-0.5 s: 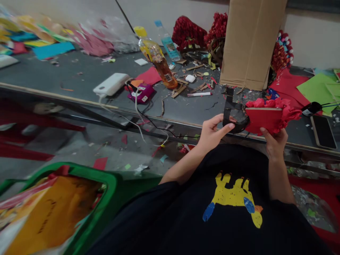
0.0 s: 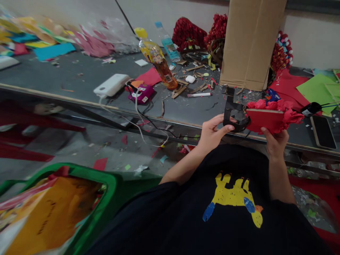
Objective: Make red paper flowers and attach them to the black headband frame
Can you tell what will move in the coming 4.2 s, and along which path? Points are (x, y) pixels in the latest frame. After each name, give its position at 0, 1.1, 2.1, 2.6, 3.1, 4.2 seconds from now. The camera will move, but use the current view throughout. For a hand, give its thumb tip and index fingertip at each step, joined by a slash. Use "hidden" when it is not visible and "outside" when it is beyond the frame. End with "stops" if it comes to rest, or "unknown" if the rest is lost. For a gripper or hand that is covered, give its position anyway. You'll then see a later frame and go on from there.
black headband frame with red paper flowers: (260, 118) (256, 129) (261, 135) (259, 125) (261, 121) (265, 121)
left hand: (234, 126)/(235, 123) (226, 117)/(225, 108) (232, 129)/(231, 123) (231, 140)/(237, 141) (235, 144)/(241, 147) (225, 129)/(229, 123)
right hand: (260, 128)/(268, 124) (268, 136)/(268, 134) (284, 137)/(276, 133) (282, 128)/(289, 115) (276, 129)/(272, 126) (277, 131)/(283, 132)

